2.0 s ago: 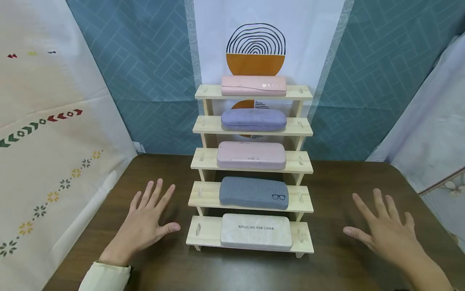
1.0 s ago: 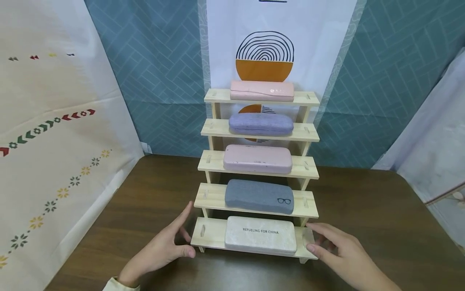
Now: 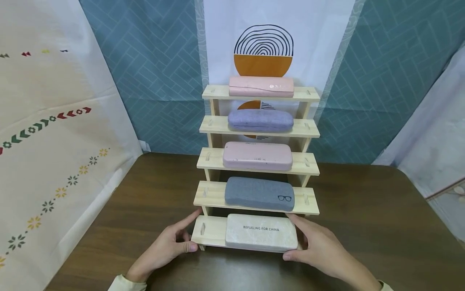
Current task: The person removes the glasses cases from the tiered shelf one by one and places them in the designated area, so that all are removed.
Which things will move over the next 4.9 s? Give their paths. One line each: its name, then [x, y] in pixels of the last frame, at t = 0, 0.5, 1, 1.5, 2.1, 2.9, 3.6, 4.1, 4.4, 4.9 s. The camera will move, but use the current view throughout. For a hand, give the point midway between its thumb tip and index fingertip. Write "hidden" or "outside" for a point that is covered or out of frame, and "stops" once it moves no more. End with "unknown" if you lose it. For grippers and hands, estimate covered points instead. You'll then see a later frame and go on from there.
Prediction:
white glasses case with black lettering: [262, 232] [265, 234] [272, 239] [285, 250] [332, 245] [355, 237] [369, 243] [369, 249] [370, 251] [370, 253]
right hand: [282, 234] [284, 237] [291, 235] [306, 240] [353, 239] [378, 237] [390, 241] [389, 245] stops

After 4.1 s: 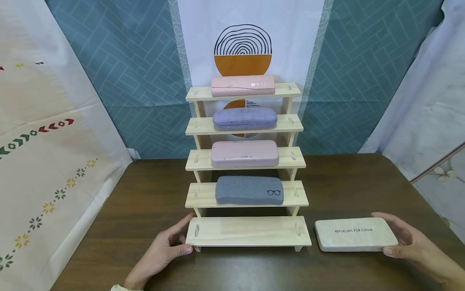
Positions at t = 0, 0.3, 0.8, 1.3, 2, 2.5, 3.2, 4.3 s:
blue-gray case with glasses icon: [249, 190] [249, 190] [249, 190] [249, 190] [249, 190] [249, 190] [254, 191] [275, 197]
right hand: [376, 230] [376, 230] [376, 233] [377, 227] [305, 190] [270, 188] [271, 191] [295, 194]

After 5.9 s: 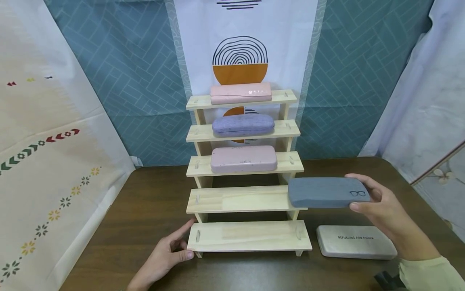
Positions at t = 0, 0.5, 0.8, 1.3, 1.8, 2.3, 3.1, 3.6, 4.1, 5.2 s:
blue-gray case with glasses icon: [329, 192] [344, 192] [346, 200] [346, 212] [345, 215] stops
wide mauve-pink glasses case: [244, 159] [244, 159] [244, 159] [244, 159] [244, 159] [244, 159] [244, 159] [244, 159] [245, 160] [260, 164]
right hand: [346, 190] [361, 192] [362, 196] [362, 206] [359, 209] [355, 211] [323, 173] [268, 153] [260, 158] [276, 163]

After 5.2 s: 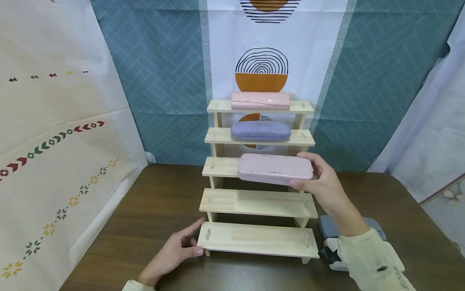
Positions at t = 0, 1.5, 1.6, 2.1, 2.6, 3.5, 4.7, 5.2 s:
wide mauve-pink glasses case: [275, 169] [327, 175] [331, 175] [350, 175] [356, 188] [355, 201] [347, 204] [345, 206]
right hand: [292, 169] [345, 176] [350, 176] [368, 178] [371, 187] [370, 195] [366, 201] [368, 197]

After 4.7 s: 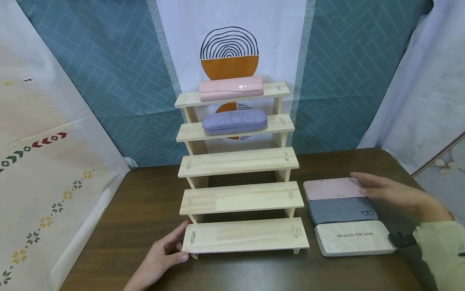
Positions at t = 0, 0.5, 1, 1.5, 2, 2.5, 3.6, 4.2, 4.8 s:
rounded purple glasses case: [235, 122] [235, 122] [235, 122] [235, 122] [235, 122] [236, 123] [256, 116] [272, 115] [290, 115]
right hand: [354, 183] [357, 178] [352, 147] [306, 111] [259, 116] [246, 121] [267, 111] [284, 111] [303, 111]

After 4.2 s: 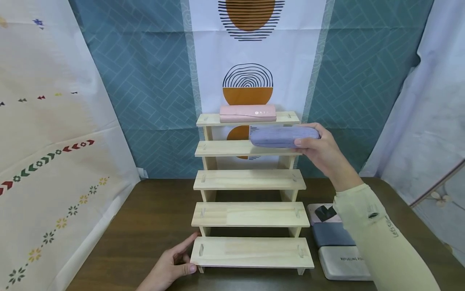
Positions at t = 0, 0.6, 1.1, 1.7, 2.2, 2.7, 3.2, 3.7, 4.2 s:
rounded purple glasses case: [285, 137] [301, 138] [314, 140] [326, 145] [334, 151] [330, 173] [328, 188] [328, 192] [328, 193]
right hand: [296, 134] [312, 136] [324, 138] [336, 145] [344, 153] [338, 173] [335, 184] [337, 192] [340, 193]

